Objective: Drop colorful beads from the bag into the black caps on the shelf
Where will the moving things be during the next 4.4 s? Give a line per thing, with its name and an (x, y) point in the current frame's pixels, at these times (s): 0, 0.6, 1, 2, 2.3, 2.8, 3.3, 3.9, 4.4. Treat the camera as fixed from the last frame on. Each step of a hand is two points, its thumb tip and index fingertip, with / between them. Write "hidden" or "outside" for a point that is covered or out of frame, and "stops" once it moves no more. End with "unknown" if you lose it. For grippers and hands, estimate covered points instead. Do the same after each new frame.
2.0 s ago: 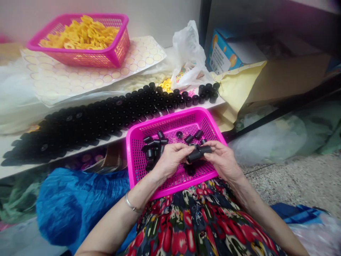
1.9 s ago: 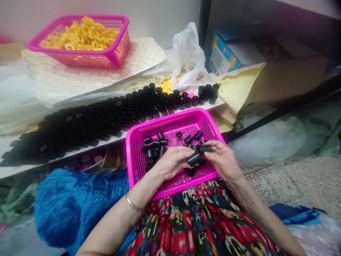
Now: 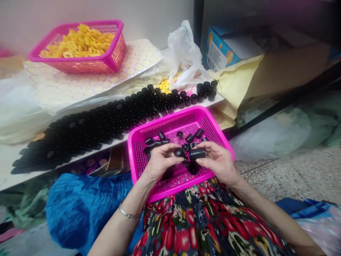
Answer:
black plastic cap: (198, 153) (192, 150) (191, 157) (193, 145) (193, 141) (218, 95) (214, 94) stops
black plastic cap: (179, 152) (182, 156) (186, 159) hidden hidden (171, 138) (173, 137) (149, 146) (129, 154)
left hand: (184, 160)/(181, 149) (188, 163)/(188, 160) (188, 165)/(190, 145) (192, 150)/(190, 144) (192, 139)/(189, 137) (169, 128)/(176, 131) (175, 143)/(174, 127) (146, 142)/(146, 141) (126, 151)/(128, 149)
right hand: (197, 161)/(198, 147) (194, 157)/(193, 144) (192, 162)/(184, 153) (192, 151)/(187, 138) (197, 143)/(189, 138) (215, 99)/(217, 96) (211, 99)/(214, 95) (181, 152)/(179, 154) (170, 164)/(168, 166)

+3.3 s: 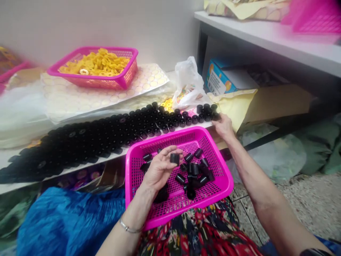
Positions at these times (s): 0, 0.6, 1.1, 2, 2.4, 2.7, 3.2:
black plastic cap: (175, 159) (149, 165) (128, 172) (160, 177) (164, 175) (164, 174) (168, 172)
left hand: (177, 166)/(176, 148) (147, 160)/(147, 159) (126, 169)/(128, 167) (160, 172)/(162, 170) (163, 169)/(166, 167) (166, 170)/(165, 165) (172, 171)/(171, 163)
right hand: (213, 121)/(215, 117) (180, 174)/(179, 175) (168, 185)/(166, 187) (175, 181)/(173, 170) (174, 184)/(165, 176) (175, 183)/(167, 181) (173, 182)/(172, 173)

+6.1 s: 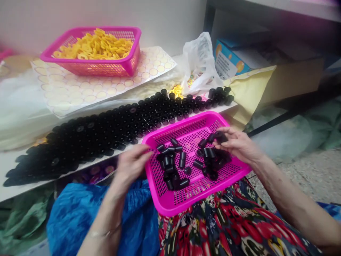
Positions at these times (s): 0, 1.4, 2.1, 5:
black plastic cap: (221, 137) (225, 148) (218, 145) hidden
black plastic cap: hidden hidden (209, 148) (77, 173)
right hand: (222, 144)/(220, 131) (223, 158)/(225, 143) (222, 149)/(219, 140) (184, 145)/(184, 146)

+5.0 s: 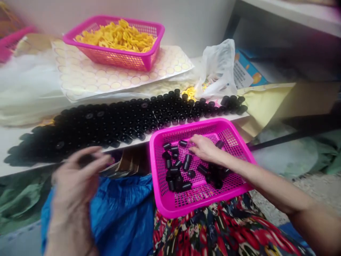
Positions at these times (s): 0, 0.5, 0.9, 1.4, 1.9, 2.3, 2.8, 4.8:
black plastic cap: (86, 160) (171, 153) (182, 155) hidden hidden hidden hidden hidden
black plastic cap: hidden (193, 146) (214, 150) (245, 157) (236, 163) (230, 166) (230, 170) hidden
left hand: (110, 157)/(100, 148) (182, 156)/(178, 147) (184, 151)/(185, 147) (206, 177)/(209, 175) (206, 174)/(205, 172) (218, 174)/(214, 168) (220, 179)/(218, 170) unknown
right hand: (191, 148)/(191, 149) (194, 153)/(190, 143) (215, 157)/(212, 145) (245, 164)/(240, 151) (234, 171)/(228, 160) (230, 171)/(221, 162) (231, 175)/(222, 170) unknown

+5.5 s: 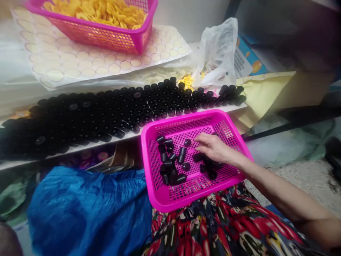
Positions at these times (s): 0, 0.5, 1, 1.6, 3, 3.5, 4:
black plastic cap: hidden (114, 163) (196, 155) hidden hidden hidden hidden
black plastic cap: hidden (193, 144) (253, 147) (248, 147) (247, 154) (243, 158) (228, 162)
black plastic cap: hidden hidden hidden hidden (215, 150) (222, 152) hidden
right hand: (197, 147)/(192, 144) (195, 148)/(193, 147) (250, 153)/(247, 141) (246, 154)/(244, 142) (245, 163)/(247, 149) (241, 165)/(242, 153) (219, 178)/(221, 147)

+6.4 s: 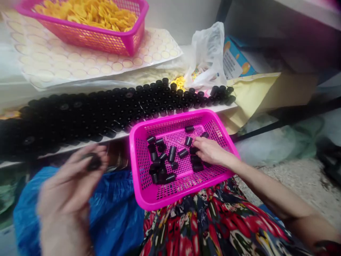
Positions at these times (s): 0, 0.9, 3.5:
black plastic cap: (93, 161) (196, 153) hidden
black plastic cap: (194, 150) (206, 155) hidden
left hand: (87, 158)/(90, 146) (197, 144)/(193, 146) (94, 139)/(84, 135)
right hand: (199, 152)/(195, 151) (202, 163)/(198, 149) (182, 152)/(177, 154)

